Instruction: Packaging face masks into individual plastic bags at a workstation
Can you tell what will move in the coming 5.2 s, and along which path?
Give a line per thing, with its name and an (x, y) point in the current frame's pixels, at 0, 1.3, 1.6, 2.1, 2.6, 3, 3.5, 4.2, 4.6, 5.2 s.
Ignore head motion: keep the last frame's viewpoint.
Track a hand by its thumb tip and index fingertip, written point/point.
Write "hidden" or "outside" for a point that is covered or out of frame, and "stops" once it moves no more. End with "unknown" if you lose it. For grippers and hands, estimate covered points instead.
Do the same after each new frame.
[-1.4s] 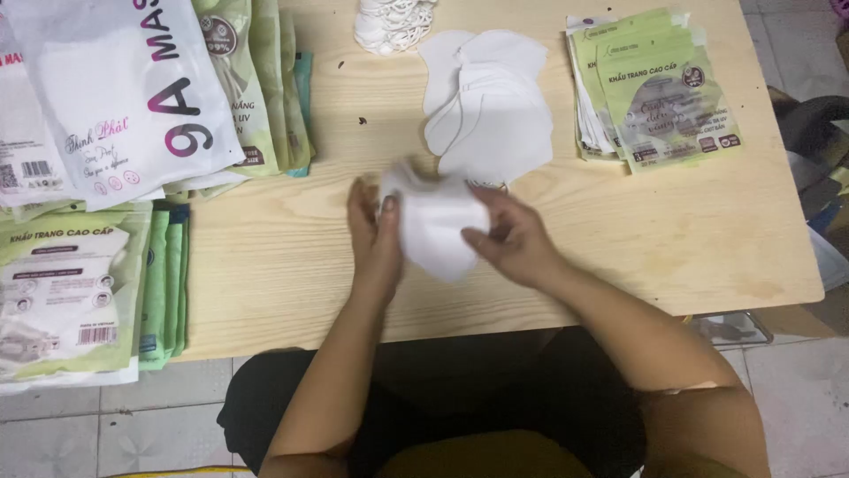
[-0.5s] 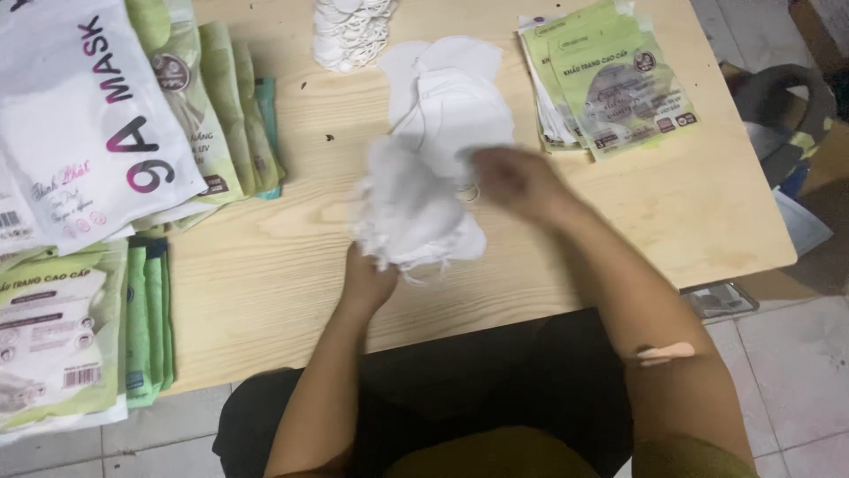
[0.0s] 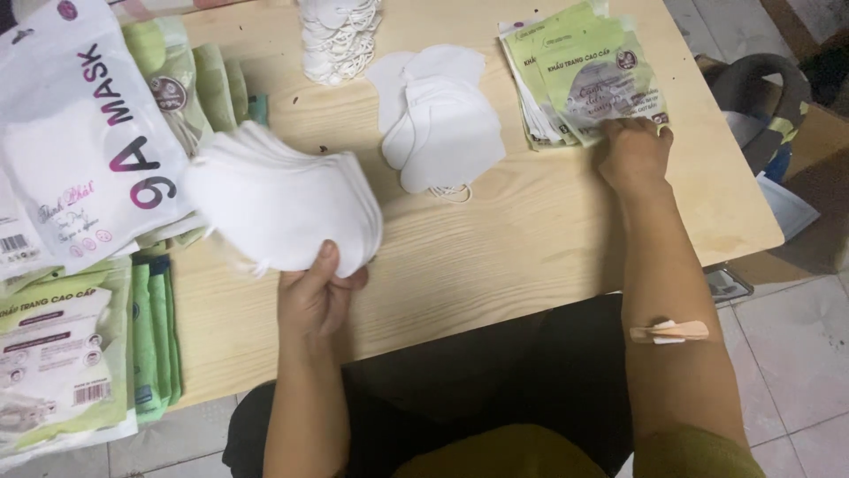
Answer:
stack of white face masks: (285, 206) (435, 175) (478, 154) (487, 164) (485, 166) (484, 180) (485, 183) (491, 194) (490, 193) (496, 218)
green printed plastic mask bag: (604, 80) (434, 248) (422, 245) (384, 242) (367, 258) (368, 254) (369, 252) (353, 248) stops
left hand: (331, 242)/(328, 218) (449, 258)/(427, 220) (433, 275)/(421, 238) (413, 236)/(415, 211) (420, 250)/(408, 256) (423, 243)/(405, 204) (436, 250)/(420, 197) (415, 253)/(396, 235) (406, 247)/(395, 237) (411, 252)/(388, 239)
right hand: (612, 154)/(602, 127) (464, 183)/(461, 172) (499, 156)/(499, 137) (505, 159)/(501, 136) (506, 162)/(503, 139) (503, 175)/(497, 151) (503, 176)/(497, 155) (509, 182)/(500, 164) (508, 183)/(501, 164) (509, 204)/(501, 189)

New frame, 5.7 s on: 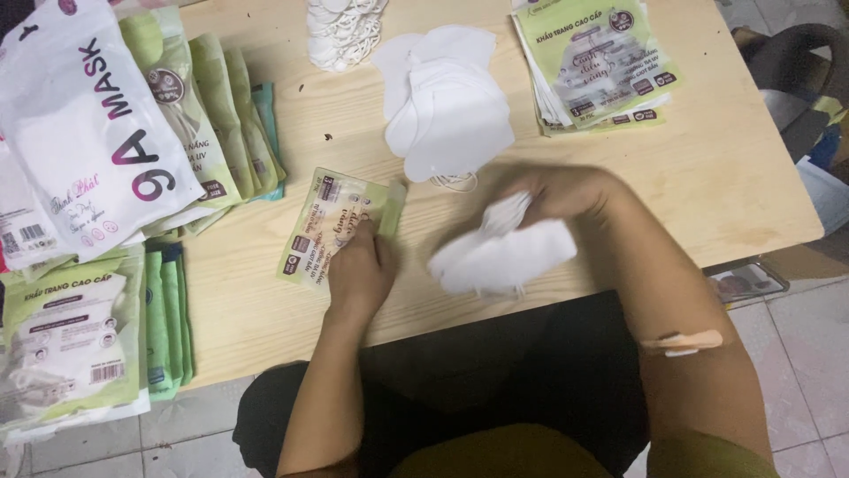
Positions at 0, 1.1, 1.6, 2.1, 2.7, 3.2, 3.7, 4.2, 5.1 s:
stack of white face masks: (501, 252) (448, 291) (446, 295) (443, 294) (442, 301) (467, 278) (443, 245) (424, 244) (372, 256)
green printed plastic mask bag: (341, 231) (368, 231) (360, 237) (358, 228) (370, 227) (384, 212) (357, 219) (351, 234) (376, 252)
left hand: (379, 244)/(375, 237) (416, 250)/(400, 242) (397, 240)/(397, 246) (385, 239)/(383, 248) (360, 254)/(359, 231) (368, 250)/(374, 227) (393, 237)/(392, 224) (399, 239)/(395, 217) (456, 261)/(444, 230)
right hand: (512, 240)/(485, 229) (450, 263)/(414, 236) (445, 269)/(397, 251) (445, 268)/(395, 245) (445, 270)/(400, 270) (477, 251)/(448, 228) (455, 223)/(439, 190) (421, 232)/(413, 197) (428, 267)/(411, 253)

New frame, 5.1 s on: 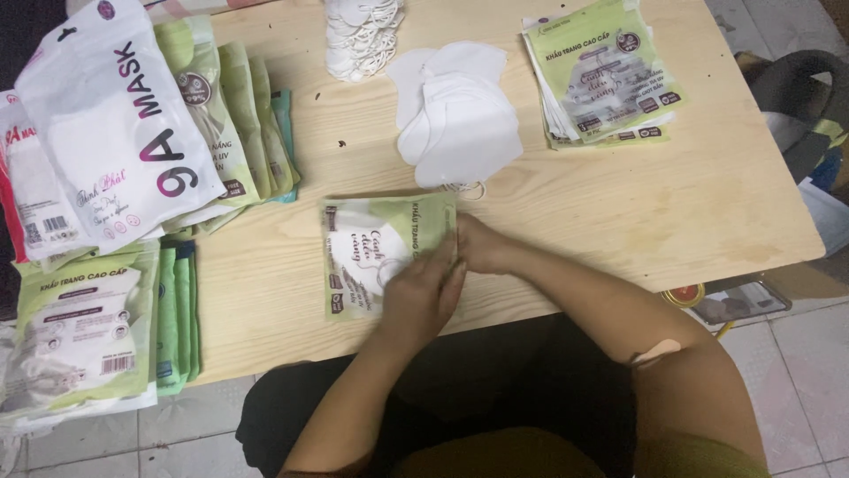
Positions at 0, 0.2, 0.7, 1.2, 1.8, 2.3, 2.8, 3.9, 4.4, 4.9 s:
green printed plastic mask bag: (390, 255) (423, 276) (431, 284) (428, 254) (446, 220) (451, 183) (8, 387) hidden hidden hidden
small stack of white face masks: hidden hidden hidden hidden hidden hidden hidden (452, 151) (453, 159) (448, 235)
left hand: (469, 265)/(458, 235) (419, 247)/(388, 213) (403, 242)/(403, 253) (372, 217)/(383, 221) (414, 244)/(409, 225) (426, 244)/(411, 212) (45, 466)/(24, 443) (174, 388)/(137, 341) (401, 246)/(403, 228) (397, 244)/(385, 214)
right hand: (439, 272)/(423, 258) (455, 284)/(433, 274) (453, 234)/(446, 226) (452, 223)/(451, 197) (484, 171)/(493, 163) (501, 141)/(500, 135) (508, 140)/(493, 145) (492, 160)/(487, 157) (468, 156)/(480, 115) (456, 225)/(452, 208)

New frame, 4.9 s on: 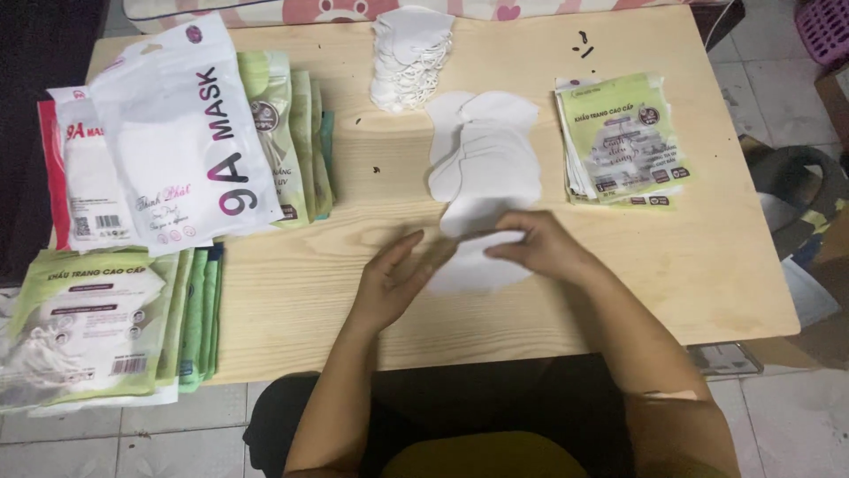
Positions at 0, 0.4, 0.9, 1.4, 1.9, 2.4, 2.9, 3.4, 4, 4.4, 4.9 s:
small stack of white face masks: (478, 263) (441, 277) (437, 272) (432, 275) (452, 281) (448, 278) (427, 269) (449, 281) (441, 278) (428, 271) (449, 281)
white face mask: (488, 199) (480, 204) (482, 209) (468, 282) (458, 281) (458, 276) (489, 265) (452, 281) (442, 279) (428, 271) hidden
white face mask: hidden hidden hidden (495, 187) (495, 187) (495, 187) (495, 187) (495, 187) (489, 193) (513, 228) (455, 282)
left hand: (430, 266)/(422, 236) (415, 258)/(430, 251) (410, 254)/(423, 245) (403, 252)/(420, 244) (427, 257)/(442, 248) (418, 256)/(434, 250) (404, 248)/(422, 251) (426, 254)/(440, 247) (417, 254)/(428, 245) (408, 245)/(421, 237) (429, 256)/(439, 244)
right hand: (486, 255)/(485, 239) (478, 181)/(486, 160) (514, 196)/(520, 184) (478, 250)/(478, 236) (463, 257)/(465, 244) (474, 241)/(464, 236) (503, 216)/(503, 218) (465, 235)/(455, 232) (502, 187)/(520, 150) (528, 199)/(526, 191) (458, 253)/(461, 249)

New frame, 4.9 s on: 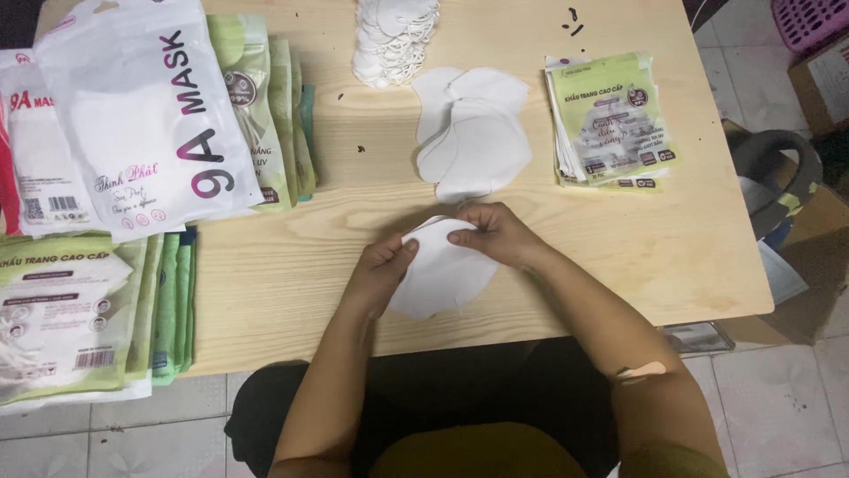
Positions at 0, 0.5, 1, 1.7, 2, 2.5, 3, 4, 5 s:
white face mask: (483, 158) (471, 159) (474, 159) (454, 260) (450, 264) (454, 264) (434, 263) (423, 259) hidden
white face mask: hidden hidden hidden (469, 140) (469, 140) (469, 140) (469, 140) (484, 152) (438, 257)
left hand: (417, 242)/(427, 230) (408, 238)/(418, 227) (403, 237)/(413, 227) (402, 233)/(416, 223) (415, 239)/(424, 229) (406, 235)/(416, 223) (410, 239)/(418, 226) (403, 231)/(413, 222) (409, 235)/(415, 224)
right hand: (447, 239)/(450, 235) (476, 156)/(496, 109) (524, 146)/(529, 139) (467, 219)/(467, 210) (460, 226)/(458, 216) (465, 216)/(463, 206) (457, 200)/(462, 194) (526, 149)/(543, 123) (487, 151)/(507, 127)

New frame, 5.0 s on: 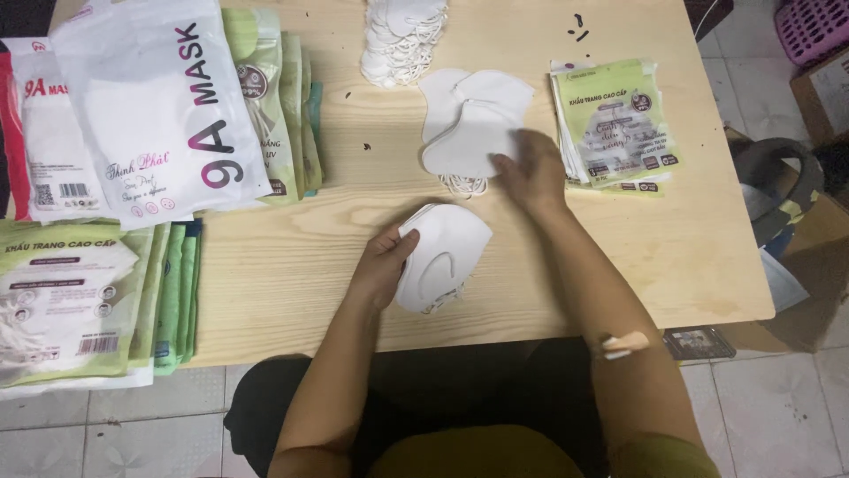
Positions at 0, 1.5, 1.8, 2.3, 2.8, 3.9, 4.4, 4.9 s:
small stack of white face masks: (442, 256) (434, 261) (427, 262) (436, 260) (430, 255) (449, 257) (428, 259) (424, 256)
white face mask: (475, 141) (446, 252) (460, 247) (439, 261) (432, 256) hidden hidden hidden
white face mask: hidden (478, 141) (478, 141) (478, 141) (472, 140) (454, 263) (431, 266) (426, 263)
left hand: (415, 235)/(422, 224) (413, 233)/(421, 226) (411, 230)/(420, 224) (413, 236)/(420, 235) (406, 240)/(391, 198) (430, 230)/(438, 237) (414, 234)/(412, 233) (413, 232)/(410, 227)
right hand: (495, 154)/(515, 130) (474, 223)/(477, 215) (488, 212)/(492, 208) (464, 222)/(463, 212) (491, 155)/(523, 109) (564, 201)/(569, 186) (690, 359)/(737, 353) (700, 337)/(725, 327)

